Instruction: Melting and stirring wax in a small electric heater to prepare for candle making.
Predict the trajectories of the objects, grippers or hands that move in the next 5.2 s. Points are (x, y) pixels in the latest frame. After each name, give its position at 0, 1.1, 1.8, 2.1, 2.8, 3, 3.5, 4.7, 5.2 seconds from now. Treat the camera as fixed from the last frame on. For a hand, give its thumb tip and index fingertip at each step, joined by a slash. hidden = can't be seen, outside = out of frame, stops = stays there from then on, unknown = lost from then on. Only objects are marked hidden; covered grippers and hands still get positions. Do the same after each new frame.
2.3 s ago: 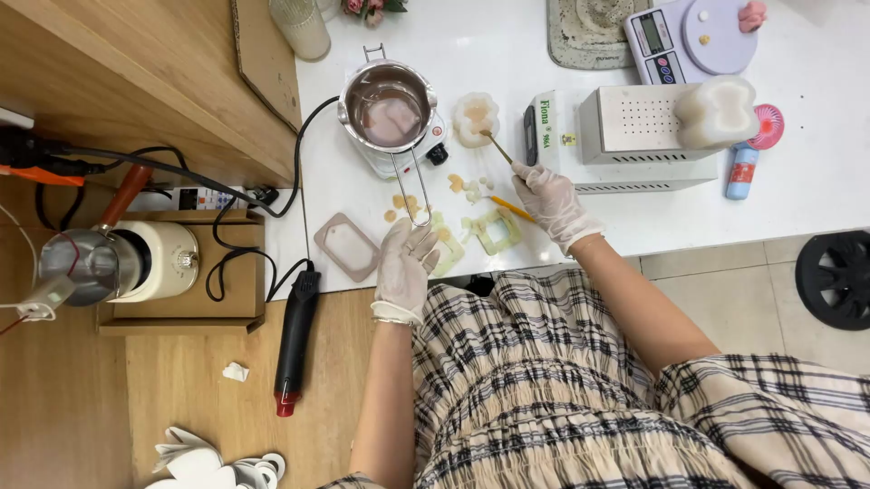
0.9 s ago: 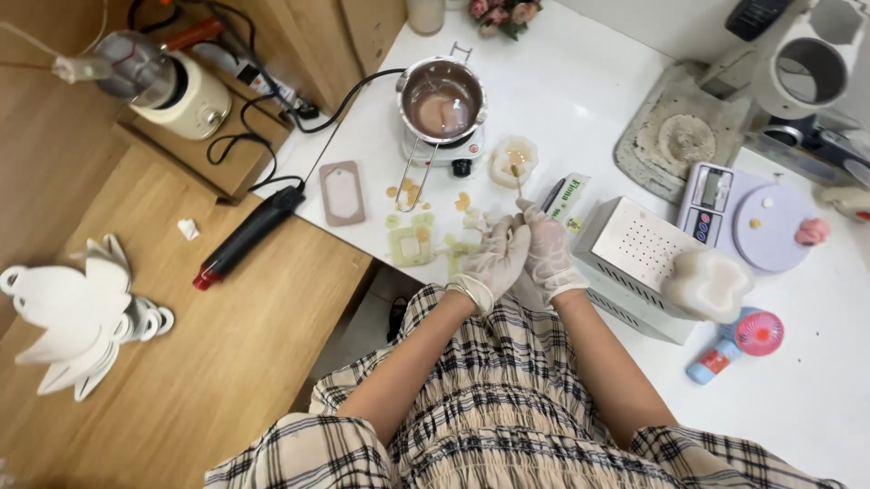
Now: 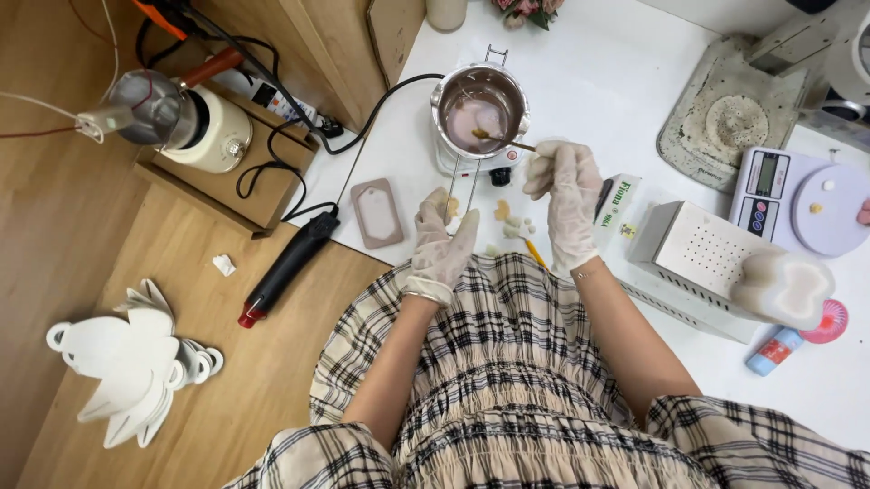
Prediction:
long gold spoon: (521, 145) (498, 136) (501, 138) (512, 142) (575, 147) (597, 170) (584, 178) (503, 134) (550, 131)
left hand: (476, 216)/(439, 191) (470, 199)/(484, 220) (465, 195)/(481, 220) (466, 196)/(479, 217) (461, 189)/(481, 205) (465, 192)/(481, 206) (465, 190)/(480, 203) (481, 200)/(478, 206) (477, 205)/(476, 201)
right hand: (564, 150)/(544, 152) (533, 141)/(521, 138) (549, 144)/(533, 143) (555, 142)/(535, 142) (638, 162)/(616, 156) (657, 186)/(631, 179) (606, 185)/(596, 180) (549, 131)/(530, 132) (613, 143)/(585, 137)

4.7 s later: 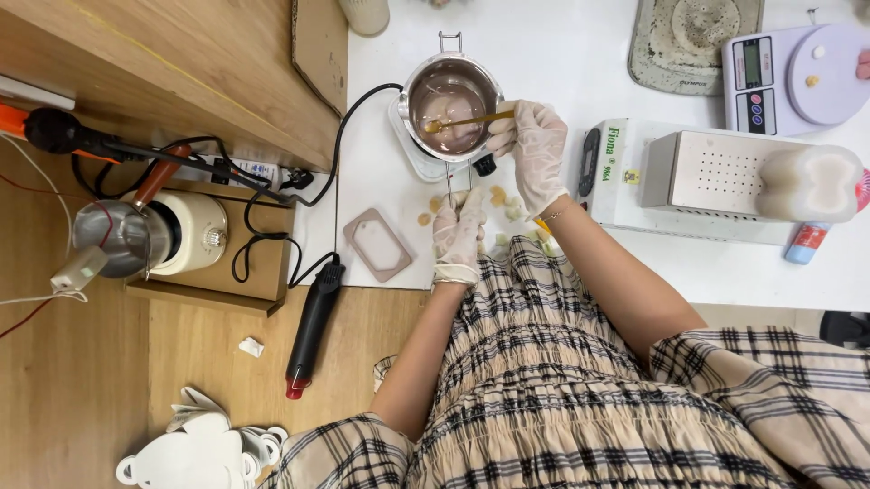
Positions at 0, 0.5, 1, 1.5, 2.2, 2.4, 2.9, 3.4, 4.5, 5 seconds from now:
long gold spoon: (476, 120) (523, 100) (581, 128) (579, 113) (466, 118) (474, 116) (462, 118) (458, 113) (457, 107) (467, 109)
left hand: (477, 193)/(476, 199) (474, 199)/(472, 195) (471, 197)/(470, 196) (470, 196)/(471, 196) (472, 210)/(467, 193) stops
right hand: (522, 100)/(502, 108) (593, 89)/(562, 93) (642, 122)/(614, 128) (600, 121)/(595, 112) (482, 116)/(475, 114) (494, 114)/(488, 110) (477, 121)/(468, 112) (473, 115)/(463, 110) (469, 108)/(463, 105) (478, 110)/(471, 108)

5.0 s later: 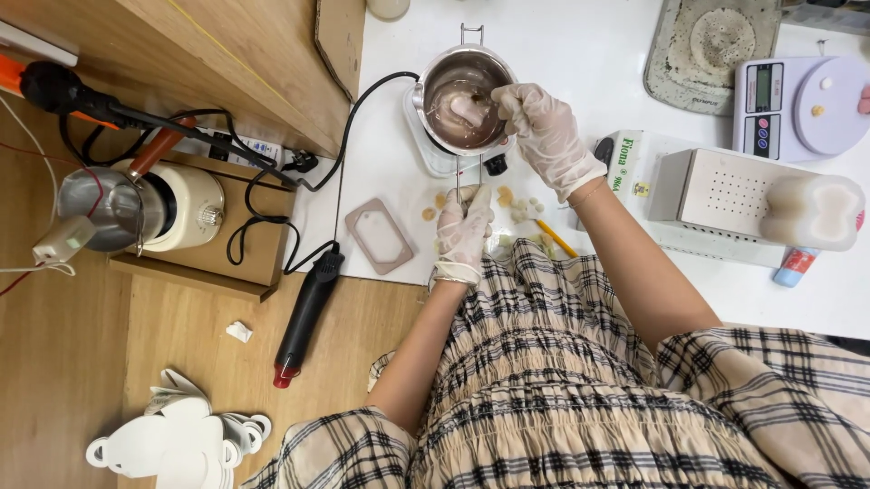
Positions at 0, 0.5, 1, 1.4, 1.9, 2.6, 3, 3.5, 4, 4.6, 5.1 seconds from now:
long gold spoon: (492, 99) (485, 95) (486, 99) (485, 96) (480, 88) (481, 82) (482, 75) (507, 83) (514, 90) (505, 128) (492, 156)
right hand: (504, 101)/(496, 99) (501, 104)/(494, 102) (504, 110)/(501, 109) (499, 108)/(493, 105) (502, 86)/(490, 97) (501, 73)/(489, 90) (484, 43)/(482, 56) (532, 35)/(522, 61) (542, 65)/(529, 79) (536, 138)/(518, 126) (518, 191)/(504, 179)

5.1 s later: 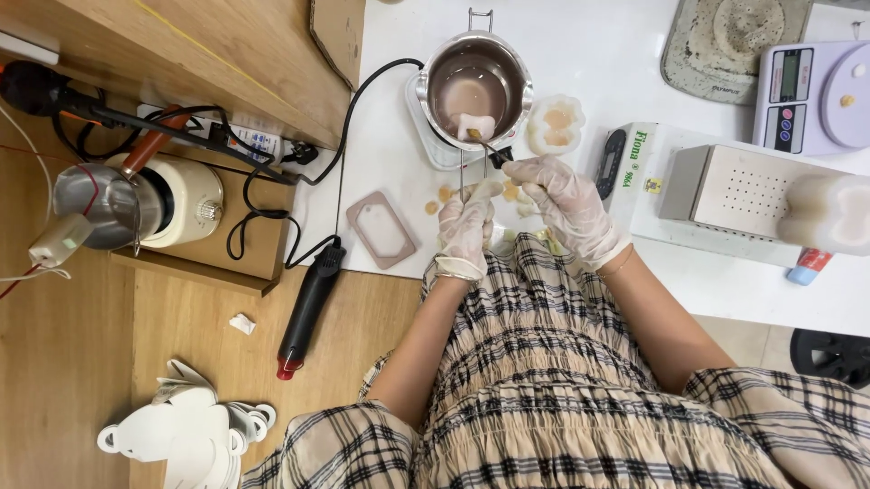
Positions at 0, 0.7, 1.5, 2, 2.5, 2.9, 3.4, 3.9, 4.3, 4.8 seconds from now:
long gold spoon: (498, 153) (541, 99) (527, 81) (531, 78) (524, 79) (517, 79) (524, 95) (510, 112) stops
right hand: (524, 190)/(509, 177) (584, 78)/(560, 91) (548, 54)/(536, 70) (561, 57)/(546, 69) (547, 62)/(536, 73) (540, 57)/(533, 68) (559, 81)/(549, 91) (523, 112)/(525, 108) (523, 116)/(526, 111) (514, 119)/(519, 115)

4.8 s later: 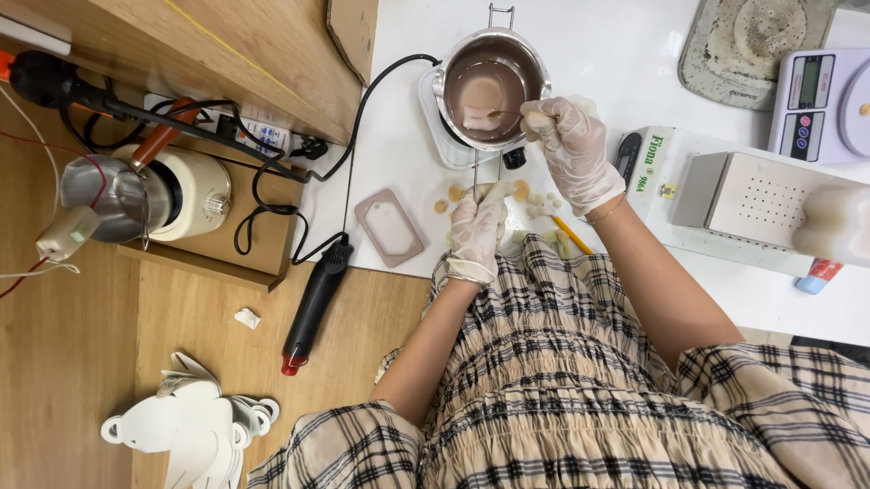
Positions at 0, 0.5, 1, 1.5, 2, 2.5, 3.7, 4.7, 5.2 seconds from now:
long gold spoon: (517, 113) (515, 113) (513, 110) (517, 108) (513, 101) (509, 102) (506, 106) (502, 101) (509, 107)
right hand: (526, 115)/(530, 112) (519, 119)/(527, 115) (517, 114)/(523, 113) (529, 109)/(530, 104) (526, 97)/(523, 96) (517, 94)/(517, 92) (516, 96)/(513, 95) (514, 90)/(507, 92) (521, 93)/(514, 96)

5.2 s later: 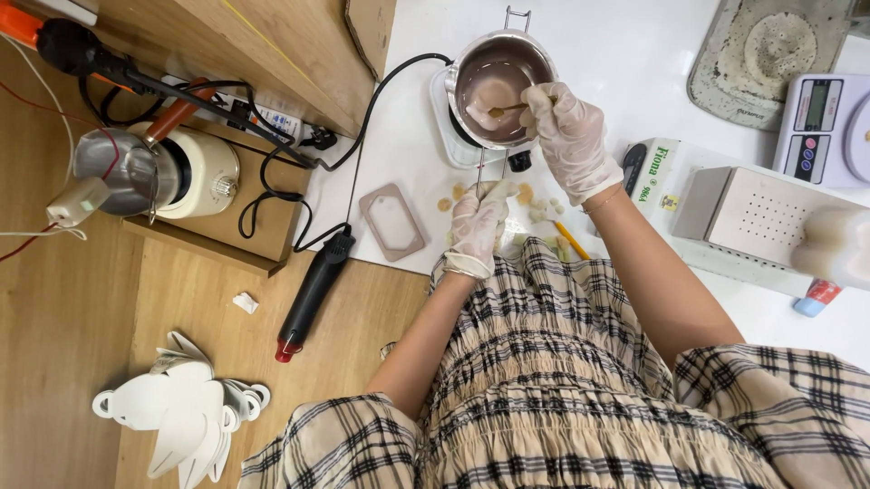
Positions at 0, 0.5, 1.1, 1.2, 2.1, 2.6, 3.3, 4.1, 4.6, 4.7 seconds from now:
long gold spoon: (521, 106) (519, 101) (531, 98) (532, 102) (534, 99) (532, 100) (524, 87) (520, 98) stops
right hand: (534, 93)/(526, 96) (528, 88)/(522, 94) (550, 88)/(543, 92) (551, 91)/(543, 93) (551, 88)/(543, 90) (545, 95)/(540, 94) (538, 98)/(535, 92) (538, 102)/(526, 104) (539, 102)/(529, 100) (545, 103)/(536, 102)

